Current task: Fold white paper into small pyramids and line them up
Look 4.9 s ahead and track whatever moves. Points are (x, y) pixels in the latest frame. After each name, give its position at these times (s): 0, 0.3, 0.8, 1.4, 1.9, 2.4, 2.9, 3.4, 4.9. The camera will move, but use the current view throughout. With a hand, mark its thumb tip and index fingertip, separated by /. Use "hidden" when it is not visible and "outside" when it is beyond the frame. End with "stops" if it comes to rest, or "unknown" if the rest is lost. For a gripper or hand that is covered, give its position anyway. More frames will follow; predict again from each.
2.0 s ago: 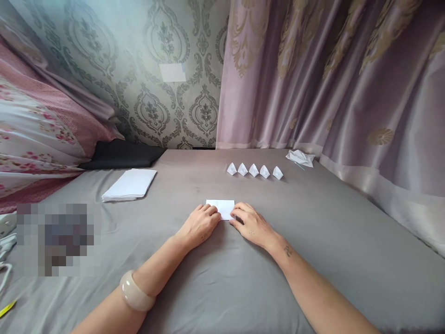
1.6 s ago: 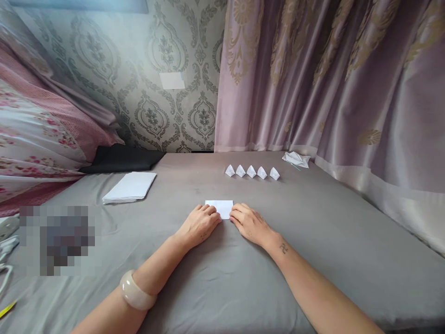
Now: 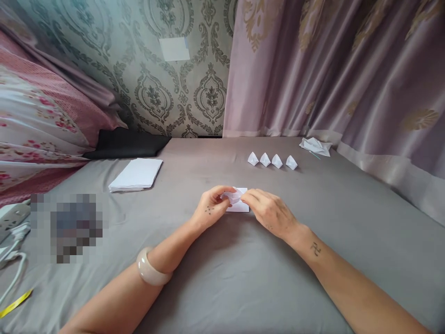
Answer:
small white paper pyramid: (234, 197) (235, 198) (236, 198) (237, 196) (237, 193) (234, 189) (232, 193) (231, 196) (234, 168)
left hand: (228, 202)/(237, 193) (236, 199)/(236, 195) (242, 206)/(239, 200) (240, 200)/(237, 192) (236, 196)/(233, 185) (235, 193)/(233, 184) (232, 188)/(235, 188) (232, 192)/(234, 188) (210, 169)/(215, 173)
right hand: (253, 200)/(241, 204) (251, 200)/(244, 205) (249, 198)/(249, 205) (250, 200)/(250, 205) (248, 199)/(251, 204) (247, 201)/(240, 198) (243, 208)/(234, 204) (241, 210)/(234, 201) (238, 178)/(234, 178)

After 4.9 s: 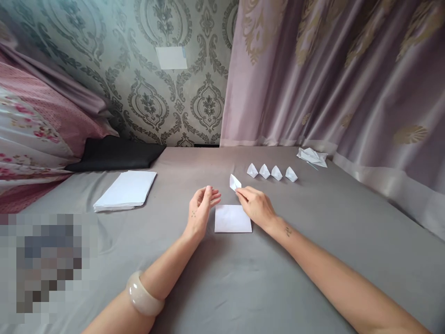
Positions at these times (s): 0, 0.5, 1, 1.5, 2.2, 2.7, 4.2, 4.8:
white paper sheet: (233, 219) (233, 219) (231, 221) (234, 220) (240, 218) (239, 217) (229, 236) (229, 236)
small white paper pyramid: (235, 183) (240, 168) (243, 170) (243, 170) (243, 170) (243, 170) (213, 196) (222, 203)
left hand: (210, 186)/(215, 189) (214, 188)/(217, 191) (224, 198)/(220, 198) (229, 213)/(225, 207) (236, 214)/(233, 217) (232, 208)/(235, 218) (213, 195)/(214, 198) (220, 201)/(222, 207)
right hand: (239, 194)/(235, 194) (242, 176)/(239, 175) (246, 211)/(244, 208) (249, 213)/(246, 207) (252, 210)/(247, 213) (255, 199)/(248, 195) (218, 207)/(214, 203) (224, 201)/(222, 208)

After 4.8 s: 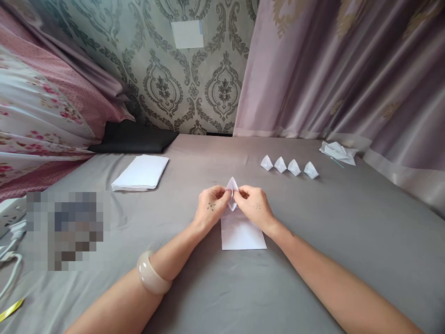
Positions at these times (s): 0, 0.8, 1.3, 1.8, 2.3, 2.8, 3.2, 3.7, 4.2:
white paper sheet: (243, 229) (243, 229) (243, 229) (243, 229) (243, 229) (243, 229) (246, 225) (263, 246) (260, 244)
small white paper pyramid: (232, 194) (231, 195) (230, 195) (223, 189) (243, 170) (254, 161) stops
left hand: (230, 192)/(232, 198) (230, 194)/(231, 200) (228, 195)/(230, 201) (221, 194)/(223, 196) (223, 178)/(223, 190) (224, 179)/(223, 191) (226, 184)/(224, 193) (227, 194)/(225, 197) (238, 240)/(237, 229)
right hand: (235, 192)/(232, 199) (234, 194)/(233, 199) (234, 193)/(232, 199) (230, 203)/(226, 207) (246, 180)/(241, 181) (258, 170)/(252, 166) (254, 207)/(250, 202) (254, 252)/(250, 245) (254, 236)/(251, 236)

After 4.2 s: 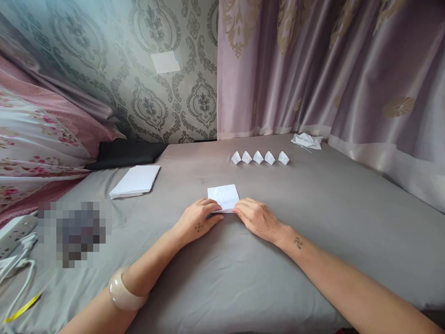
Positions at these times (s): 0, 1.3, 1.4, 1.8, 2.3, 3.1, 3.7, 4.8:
white paper sheet: (223, 199) (222, 197) (223, 198) (223, 199) (224, 194) (229, 208) (225, 197) (229, 202)
left hand: (223, 217)/(223, 211) (213, 199)/(208, 210) (213, 200)/(208, 210) (213, 201)/(211, 203) (222, 205)/(221, 209) (224, 200)/(225, 202) (210, 200)/(221, 196) (216, 208)/(224, 198)
right hand: (235, 212)/(235, 214) (234, 196)/(243, 204) (235, 196)/(243, 204) (237, 197)/(241, 201) (230, 204)/(233, 199) (235, 189)/(232, 186) (241, 196)/(231, 199) (245, 210)/(231, 196)

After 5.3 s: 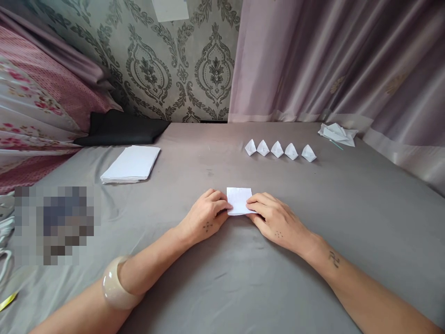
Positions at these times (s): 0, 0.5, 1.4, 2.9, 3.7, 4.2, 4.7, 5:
left hand: (230, 209)/(234, 210) (231, 195)/(228, 204) (230, 194)/(225, 204) (223, 219)/(232, 211) (222, 215)/(225, 218) (236, 203)/(227, 196) (233, 202)/(234, 203) (233, 207)/(240, 206)
right hand: (252, 212)/(246, 215) (248, 194)/(255, 208) (247, 193)/(257, 206) (236, 222)/(233, 202) (247, 215)/(246, 208) (249, 204)/(253, 200) (251, 202)/(250, 186) (246, 207)/(241, 203)

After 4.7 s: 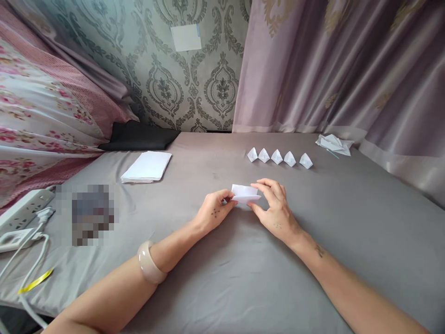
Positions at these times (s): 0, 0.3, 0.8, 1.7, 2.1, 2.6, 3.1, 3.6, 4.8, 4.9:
white paper sheet: (244, 194) (245, 194) (242, 187) (237, 189) (238, 190) (238, 190) (239, 190) (239, 190) (235, 190) (232, 192)
left hand: (236, 200)/(236, 202) (236, 204)/(242, 204) (231, 202)/(240, 191) (233, 200)/(234, 203) (233, 198)/(232, 201) (234, 198)/(232, 202) (233, 198)/(231, 199) (229, 203)/(240, 201) (222, 193)/(227, 182) (222, 197)/(228, 187)
right hand: (252, 201)/(251, 186) (247, 203)/(243, 200) (254, 198)/(244, 199) (248, 197)/(247, 203) (249, 194)/(250, 200) (249, 195)/(252, 202) (249, 195)/(253, 201) (256, 196)/(250, 197) (237, 211)/(235, 200) (238, 210)/(235, 199)

